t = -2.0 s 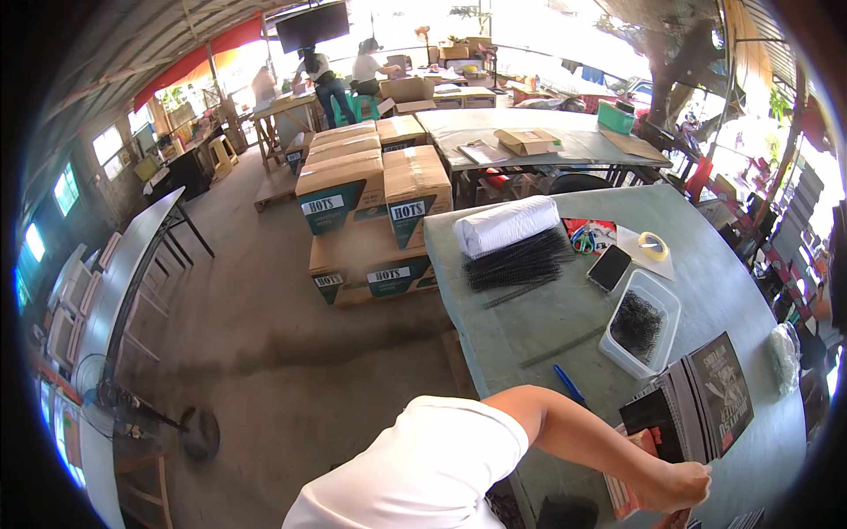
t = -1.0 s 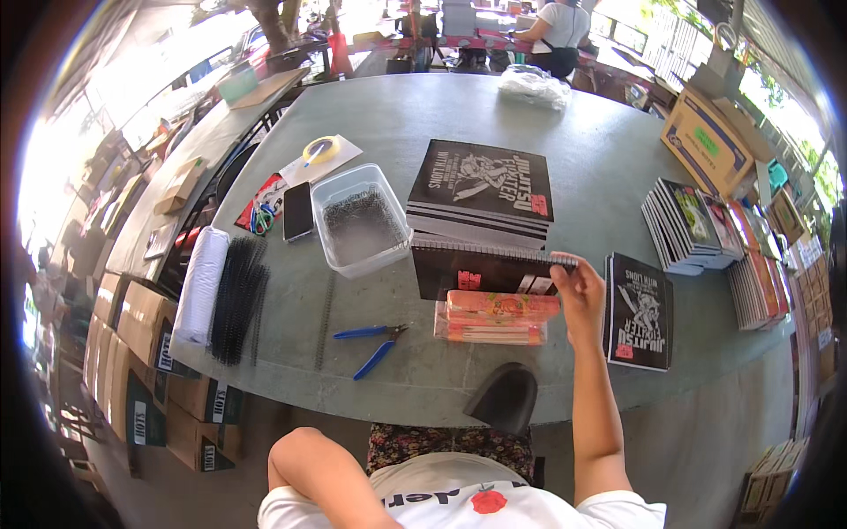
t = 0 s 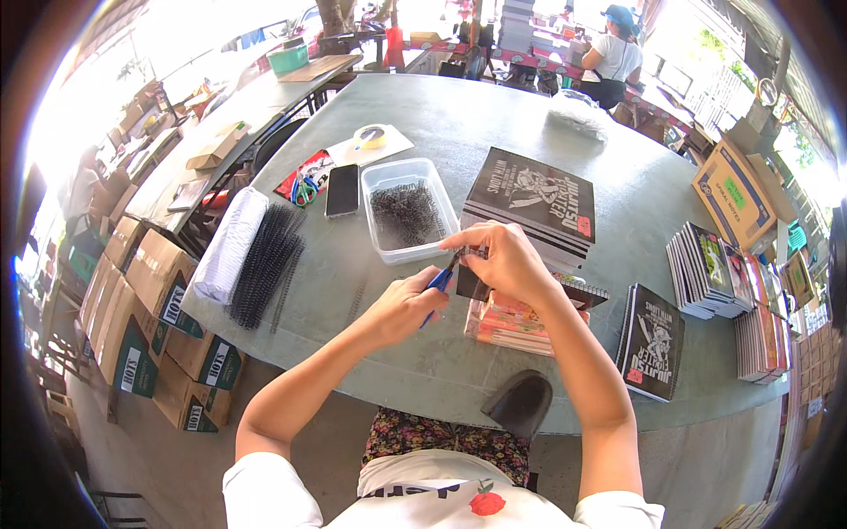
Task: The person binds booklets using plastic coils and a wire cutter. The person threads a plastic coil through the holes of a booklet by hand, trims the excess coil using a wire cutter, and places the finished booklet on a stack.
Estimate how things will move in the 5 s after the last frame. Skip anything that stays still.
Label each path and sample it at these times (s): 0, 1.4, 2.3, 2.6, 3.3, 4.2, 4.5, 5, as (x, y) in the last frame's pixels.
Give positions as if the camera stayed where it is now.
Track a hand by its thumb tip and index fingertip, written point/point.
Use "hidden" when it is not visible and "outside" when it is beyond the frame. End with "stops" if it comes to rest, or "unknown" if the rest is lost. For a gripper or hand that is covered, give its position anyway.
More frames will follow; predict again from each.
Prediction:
blue-handled wire cutter: (441, 280) (415, 267) (409, 315) (414, 323) (408, 316) stops
black jiujitsu booklet: (549, 291) (515, 272) (666, 353) (664, 345) stops
black jiujitsu booklet: hidden hidden hidden hidden (535, 187) (518, 280) (583, 303) (573, 291)
bunch of unbound black booklets: hidden hidden hidden (544, 193) (538, 172) (593, 277) (584, 290) (565, 262)
black plastic coil: (357, 296) (357, 296) (357, 296) (357, 296) (357, 296) (331, 306) (257, 286) (455, 275)
left hand: (441, 296)/(445, 286) (424, 284)/(419, 270) (404, 324)/(396, 297) (411, 336)/(401, 308) (447, 255)/(456, 237) (330, 325)/(319, 328) (249, 263)/(247, 258) (456, 277)/(453, 266)
right hand: (464, 261)/(444, 245) (443, 244)/(444, 223) (641, 299)/(641, 299) (478, 220)/(475, 198) (588, 196)/(591, 154) (528, 267)/(538, 240) (493, 297)/(488, 278) (482, 266)/(486, 259)

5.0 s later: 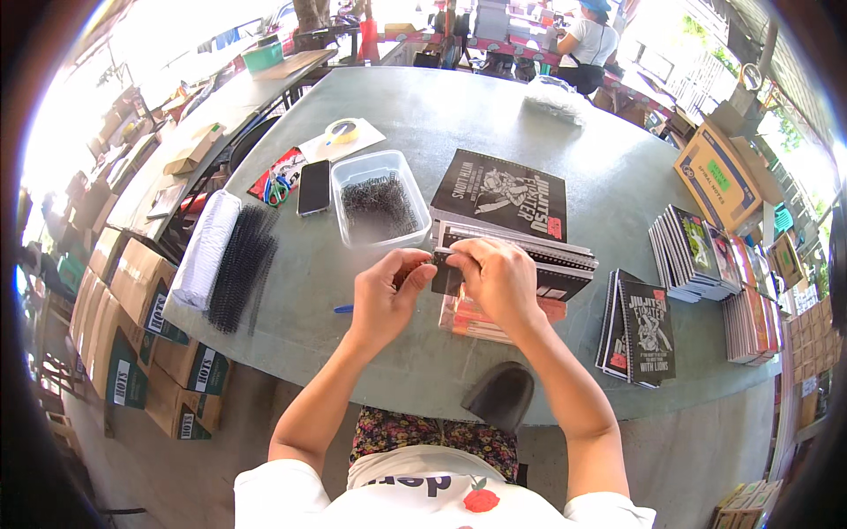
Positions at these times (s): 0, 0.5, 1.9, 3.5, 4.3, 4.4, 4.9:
black rubber pad: (499, 395) (499, 395) (499, 395) (455, 252) (472, 256) (484, 337) (513, 330)
black jiujitsu booklet: (549, 280) (546, 281) (543, 280) (509, 277) (523, 282) (497, 272) (516, 272)
black plastic coil: (426, 268) (429, 261) (401, 256) (500, 267) (514, 273) (497, 261) (521, 264)
left hand: (426, 271)/(423, 260) (426, 267)/(423, 258) (475, 331)/(470, 311) (431, 230)/(421, 204) (483, 267)/(491, 244) (487, 293)/(501, 277) (514, 285)/(531, 270)
right hand: (453, 258)/(457, 251) (459, 263)/(446, 251) (449, 258)/(453, 249) (542, 280)/(544, 272) (546, 278)/(538, 273) (549, 274)/(540, 269) (569, 271)/(536, 276)

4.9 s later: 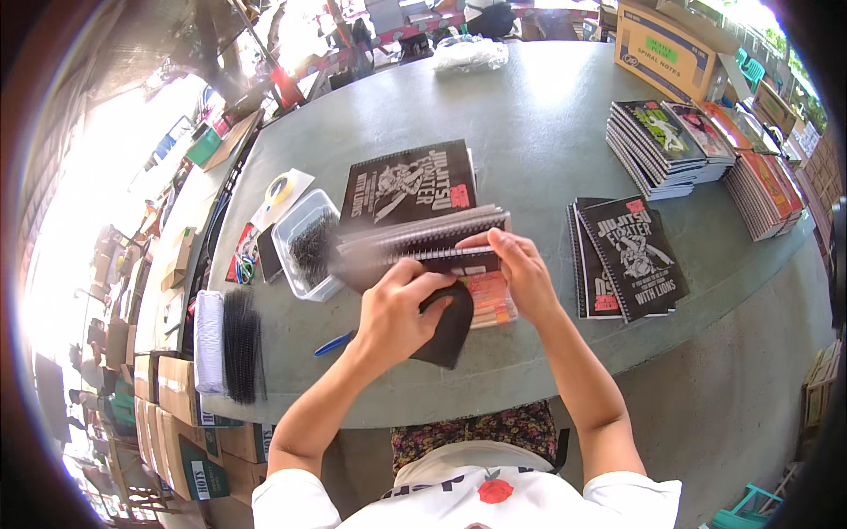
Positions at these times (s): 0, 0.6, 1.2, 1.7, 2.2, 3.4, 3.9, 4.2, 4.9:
blue-handled wire cutter: (335, 344) (335, 344) (335, 344) (346, 356) (337, 312) (324, 311) (331, 306) (354, 356) (335, 358)
black rubber pad: (446, 324) (490, 372) stops
black jiujitsu booklet: (430, 263) (400, 280) (399, 285) (413, 285) (440, 266) (422, 260) (406, 265) (419, 329) (652, 265)
black plastic coil: (430, 254) (396, 274) (395, 273) (414, 272) (429, 246) (410, 240) (395, 230) (490, 243) (620, 266)
left hand: (426, 280)/(430, 260) (487, 336)/(485, 321) (492, 272)/(500, 258) (361, 371)/(355, 334) (360, 330)/(369, 319) (338, 314)/(358, 299) (353, 318)/(351, 307) (366, 360)/(347, 337) (256, 373)/(249, 378)
right hand: (485, 237)/(458, 256) (470, 262)/(460, 257) (499, 271)/(489, 258) (474, 276)/(474, 253) (357, 269)/(347, 254) (344, 269)/(344, 262) (339, 269)/(320, 253) (377, 341)/(346, 331) (671, 272)/(677, 251)

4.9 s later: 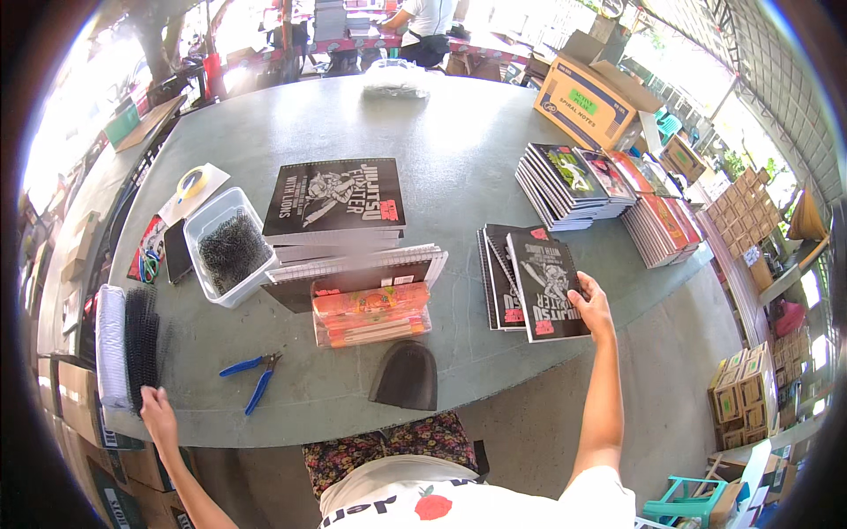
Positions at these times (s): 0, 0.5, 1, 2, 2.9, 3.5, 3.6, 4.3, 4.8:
black jiujitsu booklet: (355, 283) (421, 264) (427, 260) (439, 258) (438, 251) (444, 254) stops
black plastic coil: hidden (159, 364) (208, 318) hidden hidden (281, 380) (294, 390) (270, 373) (277, 304)
left hand: (155, 388)/(149, 394) (116, 315)/(115, 298) (216, 305)/(221, 303) (280, 313)/(256, 272) (271, 310)/(268, 306) (265, 279)/(285, 312) (267, 282)/(286, 314) (278, 289)/(294, 313) (276, 284)/(281, 296)
right hand: (569, 291)/(574, 273) (312, 283)/(298, 252) (284, 293)/(307, 276) (295, 297)/(298, 268) (295, 287)/(302, 273) (306, 287)/(293, 276) (313, 290)/(293, 277) stops

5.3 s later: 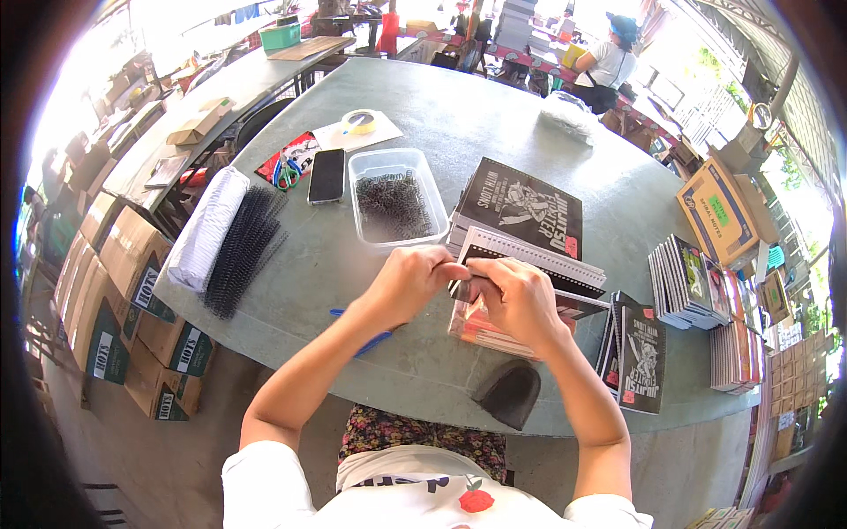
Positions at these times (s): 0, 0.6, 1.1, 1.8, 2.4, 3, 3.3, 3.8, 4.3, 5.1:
black rubber pad: (508, 393) (508, 393) (516, 394) (480, 301) (496, 306) (518, 257) (525, 277) (550, 300) (518, 398) (513, 390)
black jiujitsu booklet: (572, 305) (566, 298) (523, 294) (505, 285) (517, 288) (539, 294) (547, 300) (569, 307) (525, 284) (494, 278)
black plastic coil: (450, 271) (435, 250) (418, 265) (495, 277) (397, 248) (560, 286) (560, 293) (584, 299) (529, 268) (494, 261)
left hand: (462, 269)/(449, 260) (452, 255)/(448, 244) (501, 377)/(517, 345) (452, 286)/(461, 267) (483, 280)/(502, 263) (514, 254)/(536, 233) (519, 279)/(536, 263) (543, 284)/(556, 269) (539, 365)/(552, 346) (578, 317)/(583, 308)
right hand: (476, 285)/(471, 264) (484, 267)/(487, 254) (487, 274)/(494, 263) (516, 291)/(515, 279) (534, 296)/(533, 279) (564, 293)/(556, 289) (564, 297)/(554, 290) (593, 291)/(556, 289) (568, 302)/(561, 306) (563, 324)/(561, 305)

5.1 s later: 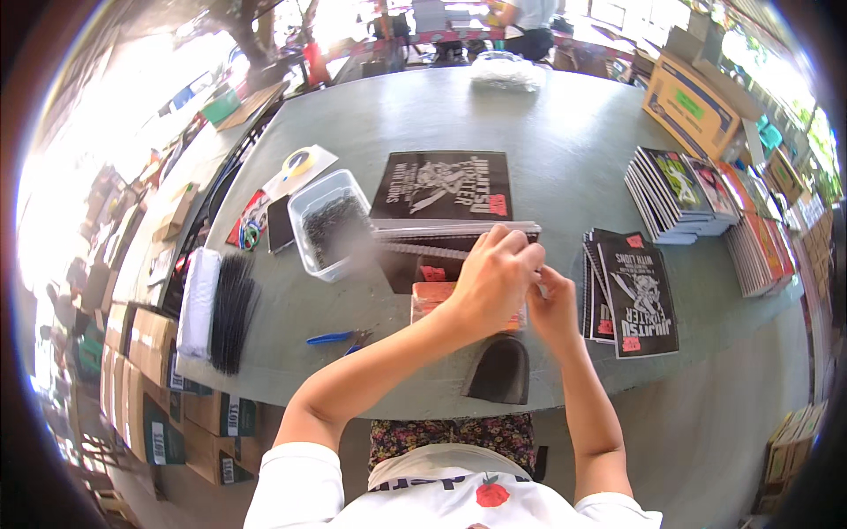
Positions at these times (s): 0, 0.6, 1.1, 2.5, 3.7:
blue-handled wire cutter: (345, 340) (323, 335) (362, 298) (356, 296) (356, 343)
black jiujitsu booklet: (430, 266) (440, 271) (476, 273) (462, 264) (699, 199)
black plastic coil: (423, 250) (434, 259) (479, 257) (455, 247) hidden
left hand: (528, 277)/(531, 266) (329, 355)/(327, 328) (374, 314)/(381, 299) (357, 312)/(360, 310) (268, 334)/(254, 328)
right hand: (527, 287)/(519, 268) (506, 263)/(508, 248) (389, 272)/(373, 259) (365, 269)/(368, 258) (697, 239)/(706, 212)

